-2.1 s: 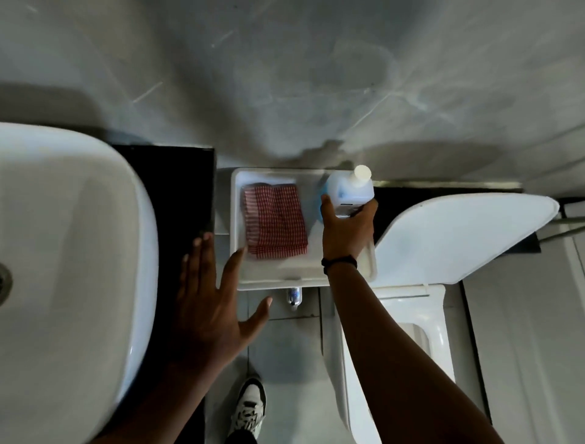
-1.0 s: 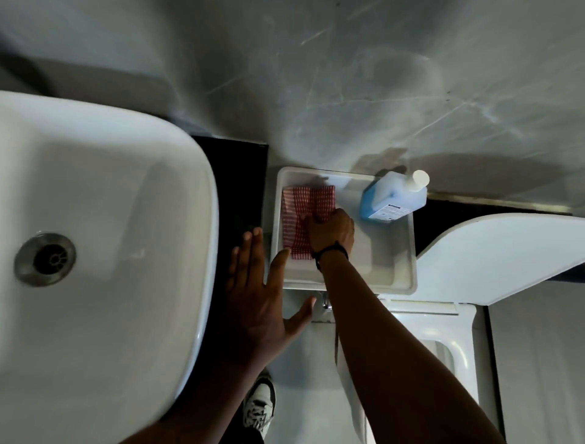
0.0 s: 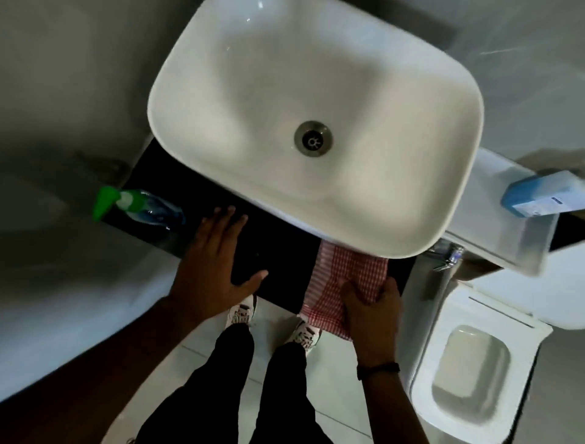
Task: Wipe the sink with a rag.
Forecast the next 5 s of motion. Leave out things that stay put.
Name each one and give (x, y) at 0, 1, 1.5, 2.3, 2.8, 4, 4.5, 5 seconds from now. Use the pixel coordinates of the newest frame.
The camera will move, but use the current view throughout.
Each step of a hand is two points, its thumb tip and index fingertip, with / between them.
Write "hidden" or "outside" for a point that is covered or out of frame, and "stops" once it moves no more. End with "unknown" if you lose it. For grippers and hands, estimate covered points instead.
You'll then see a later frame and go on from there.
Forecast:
red and white checkered rag: (344, 287) (282, 273) (264, 266) (261, 259) (251, 261) (345, 288) (346, 285) (299, 284)
left hand: (263, 266)/(240, 214) (246, 271)/(211, 222) (232, 276)/(197, 233) (234, 285)/(196, 241) (237, 280)/(197, 239) (263, 279)/(254, 233) (279, 270)/(271, 224) (251, 268)/(225, 227)
right hand: (344, 281)/(364, 278) (279, 290)/(276, 256) (262, 275)/(263, 244) (252, 258)/(259, 228) (241, 270)/(242, 238) (321, 277)/(339, 249) (314, 281)/(324, 250) (284, 301)/(279, 268)

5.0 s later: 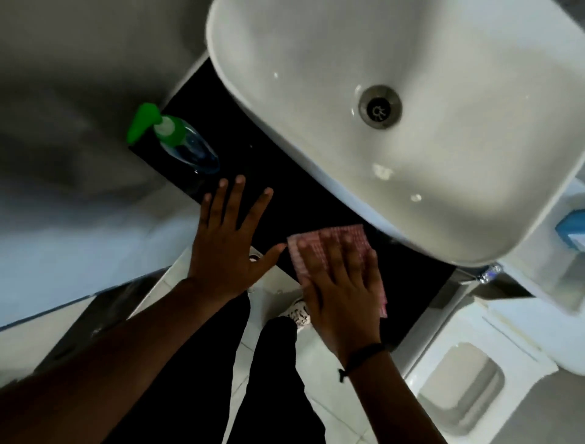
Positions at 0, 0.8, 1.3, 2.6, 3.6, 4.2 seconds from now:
red and white checkered rag: (336, 267) (310, 212) (324, 240) (411, 293) (366, 281) (433, 307)
left hand: (279, 237)/(261, 187) (272, 240)/(243, 187) (272, 240)/(251, 188) (347, 272)/(352, 226) (297, 252)/(300, 202) (356, 295)/(375, 250)
right hand: (307, 279)/(310, 244) (288, 225)/(279, 191) (304, 262)/(292, 230) (382, 287)/(402, 260) (333, 276)/(353, 246) (417, 292)/(438, 271)

